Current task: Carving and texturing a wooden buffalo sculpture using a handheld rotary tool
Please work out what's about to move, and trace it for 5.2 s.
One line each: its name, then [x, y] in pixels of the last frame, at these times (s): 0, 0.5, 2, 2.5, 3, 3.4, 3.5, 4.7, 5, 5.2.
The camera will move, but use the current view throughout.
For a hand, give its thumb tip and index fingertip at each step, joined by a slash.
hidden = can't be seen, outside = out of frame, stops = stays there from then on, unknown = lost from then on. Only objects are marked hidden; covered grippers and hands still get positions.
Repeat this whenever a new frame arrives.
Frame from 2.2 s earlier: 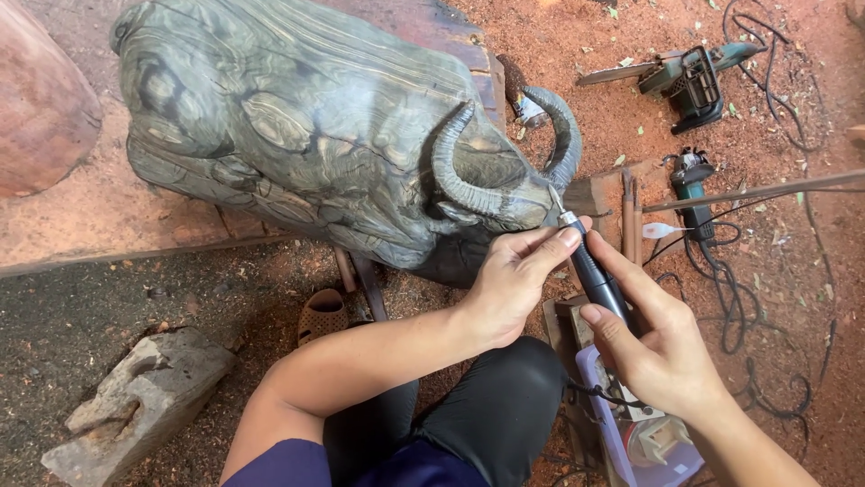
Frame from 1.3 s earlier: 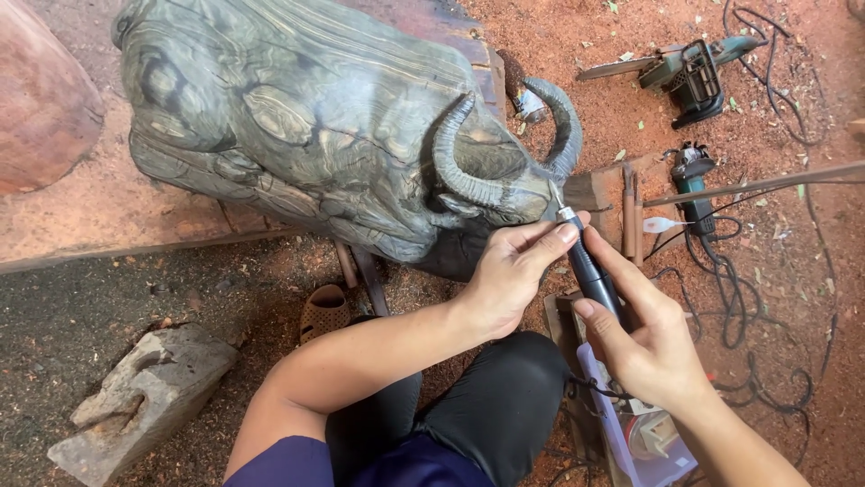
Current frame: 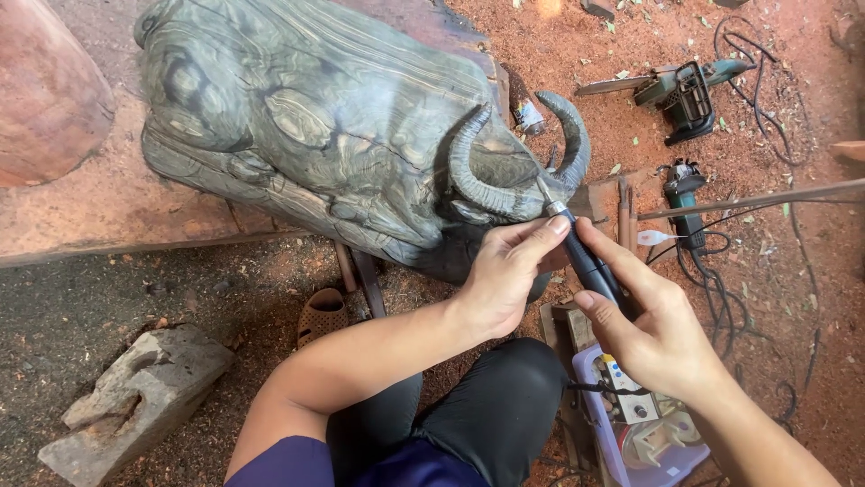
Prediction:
black handheld rotary carving tool: [584, 258] [585, 264] [588, 278] [572, 279] [568, 283] [570, 278] [573, 275] [582, 264] stops
left hand: [564, 224]/[575, 228] [568, 230]/[580, 230] [576, 245]/[588, 234] [554, 246]/[567, 235] [564, 251]/[566, 243] [563, 251]/[561, 241] [569, 248]/[567, 237] [555, 255]/[565, 244] [560, 254]/[572, 241] [562, 252]/[572, 237]
right hand: [582, 297]/[582, 223] [579, 303]/[585, 231] [580, 315]/[592, 249] [570, 319]/[572, 250] [560, 316]/[568, 257] [562, 309]/[564, 251] [567, 303]/[568, 252] [583, 295]/[575, 249] stops

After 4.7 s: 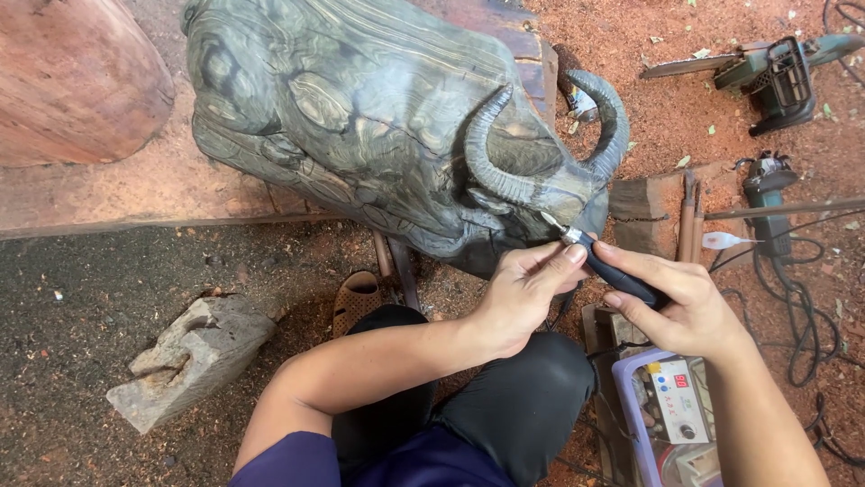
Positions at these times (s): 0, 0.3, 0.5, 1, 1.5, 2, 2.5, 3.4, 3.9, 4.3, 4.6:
black handheld rotary carving tool: [611, 266] [614, 266] [616, 265] [679, 280] [660, 308] [653, 307] [619, 299] [598, 279] [603, 276] [629, 298] [665, 334]
left hand: [579, 254]/[594, 243] [584, 254]/[602, 240] [587, 251]/[602, 236] [599, 365]/[607, 351] outside outside [612, 301]/[628, 280] [579, 271]/[597, 256] [576, 271]/[600, 262] [604, 315]/[625, 276] outside/[415, 448]
right hand: [611, 301]/[605, 250] [616, 299]/[611, 250] [615, 296]/[612, 246] [643, 310]/[713, 276] [638, 332]/[692, 299] [631, 335]/[680, 299] [604, 327]/[638, 284] [596, 308]/[612, 259] [602, 301]/[613, 252] [620, 320]/[657, 288] [632, 357]/[697, 337]

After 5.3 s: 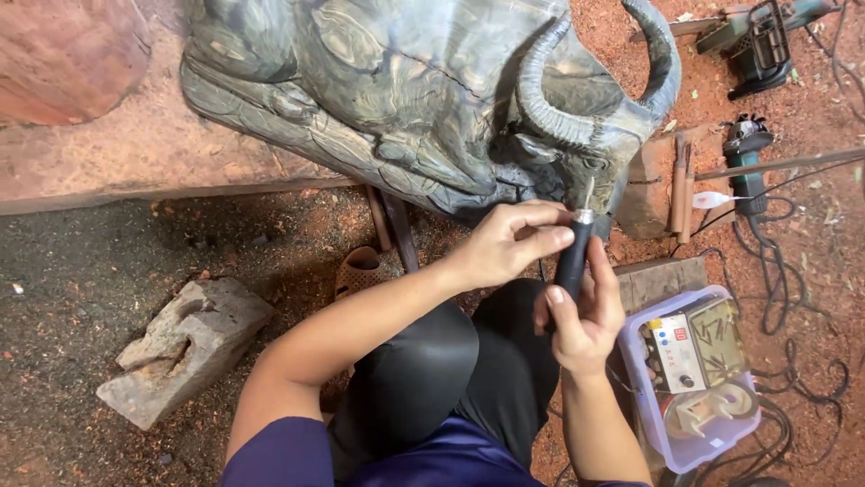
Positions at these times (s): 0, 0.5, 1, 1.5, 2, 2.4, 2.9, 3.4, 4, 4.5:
black handheld rotary carving tool: [573, 257] [561, 235] [573, 239] [549, 232] [551, 222] [551, 223] [559, 223] [575, 232] stops
left hand: [571, 234]/[582, 219] [556, 212]/[565, 217] [571, 219]/[576, 215] [545, 212]/[549, 219] [550, 203]/[555, 210] [550, 201]/[556, 209] [557, 205]/[558, 214] [571, 207]/[581, 215] [574, 211]/[583, 215] [567, 212]/[574, 213]
right hand: [558, 290]/[598, 243] [548, 270]/[586, 222] [556, 271]/[603, 225] [530, 260]/[573, 219] [531, 250]/[573, 208] [532, 249]/[574, 208] [539, 250]/[577, 212] [556, 251]/[594, 214] stops

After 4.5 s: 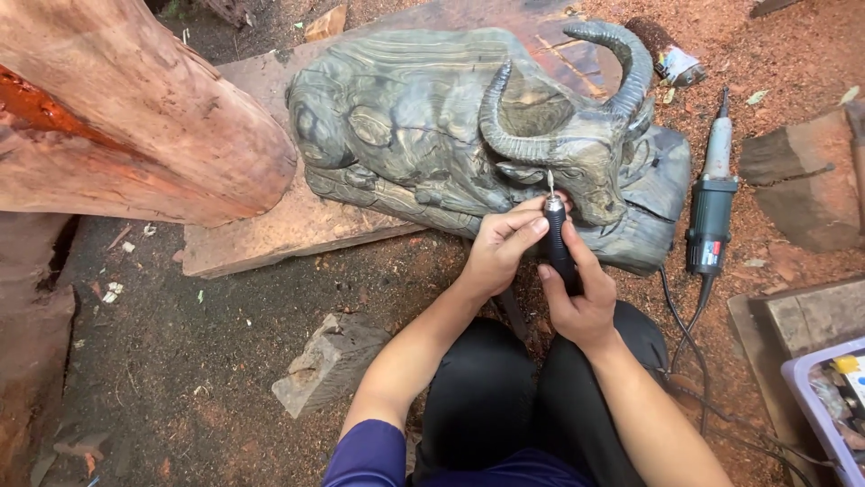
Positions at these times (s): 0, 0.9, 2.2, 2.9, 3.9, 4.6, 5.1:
black handheld rotary carving tool: [558, 239] [515, 260] [531, 234] [535, 232] [540, 235] [548, 228] [549, 236]
left hand: [549, 223]/[563, 223] [501, 253]/[514, 228] [528, 222]/[538, 205] [534, 223]/[543, 202] [542, 231]/[550, 209] [557, 232]/[557, 212] [550, 230]/[560, 205]
right hand: [549, 264]/[573, 225] [513, 284]/[515, 240] [528, 248]/[511, 254] [530, 248]/[513, 258] [541, 251]/[514, 252] [540, 251]/[523, 241] [542, 254]/[534, 228]

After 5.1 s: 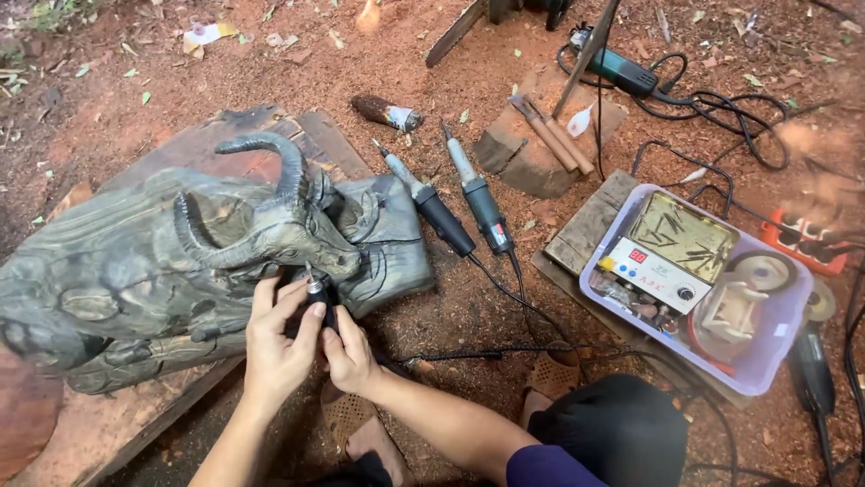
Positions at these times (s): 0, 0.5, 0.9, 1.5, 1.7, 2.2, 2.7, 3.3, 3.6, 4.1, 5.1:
black handheld rotary carving tool: [324, 311] [323, 311] [320, 314] [317, 316] [318, 316] [316, 317] [322, 318] [316, 320] [323, 333] [380, 300] [336, 297]
left hand: [316, 308]/[316, 283] [318, 308]/[316, 290] [317, 311]/[309, 291] [318, 312]/[318, 294] [317, 312]/[315, 291] [319, 317]/[314, 296] [322, 316]/[315, 295] [312, 317]/[311, 294] [298, 336]/[302, 317] [329, 326]/[365, 296] [331, 299]/[344, 280]
right hand: [327, 330]/[315, 310] [329, 326]/[311, 326] [329, 324]/[312, 318] [324, 321]/[305, 332] [323, 320]/[304, 333] [307, 347]/[293, 361] [317, 335]/[304, 349] [323, 328]/[314, 344] [337, 351]/[338, 319] [419, 335]/[423, 275] [364, 327]/[313, 308]

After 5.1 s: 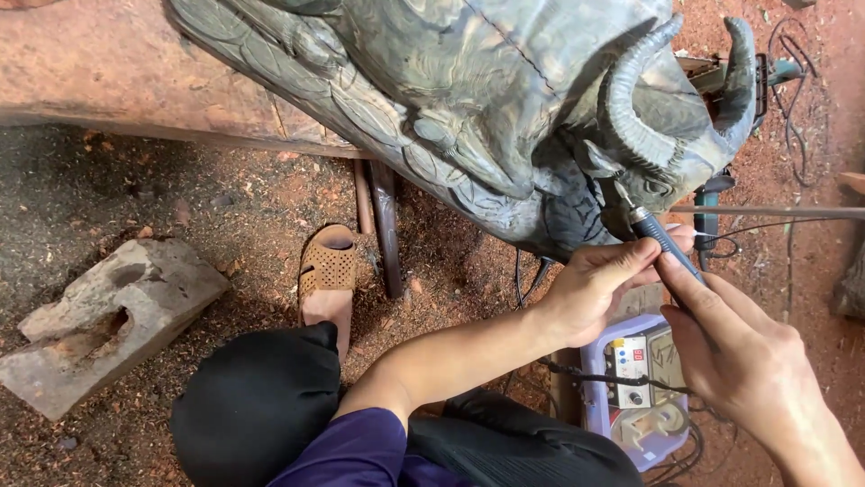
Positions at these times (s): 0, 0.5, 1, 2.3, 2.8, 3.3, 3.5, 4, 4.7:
black handheld rotary carving tool: [673, 261] [673, 257] [669, 258] [676, 265] [683, 260] [686, 260] [643, 295] [578, 248] [580, 232]
left hand: [648, 250]/[669, 245] [654, 249]/[679, 239] [648, 250]/[678, 244] [657, 253]/[685, 238] [667, 253]/[694, 241] [669, 252]/[693, 231] [634, 290]/[649, 263] [593, 254]/[594, 239] [595, 240]/[592, 228]
right hand: [678, 313]/[668, 258] [676, 309]/[673, 262] [668, 310]/[664, 261] [674, 316]/[674, 267] [678, 311]/[684, 269] [681, 308]/[688, 267] [628, 349]/[670, 294] [539, 276]/[596, 258] [549, 265]/[605, 244]

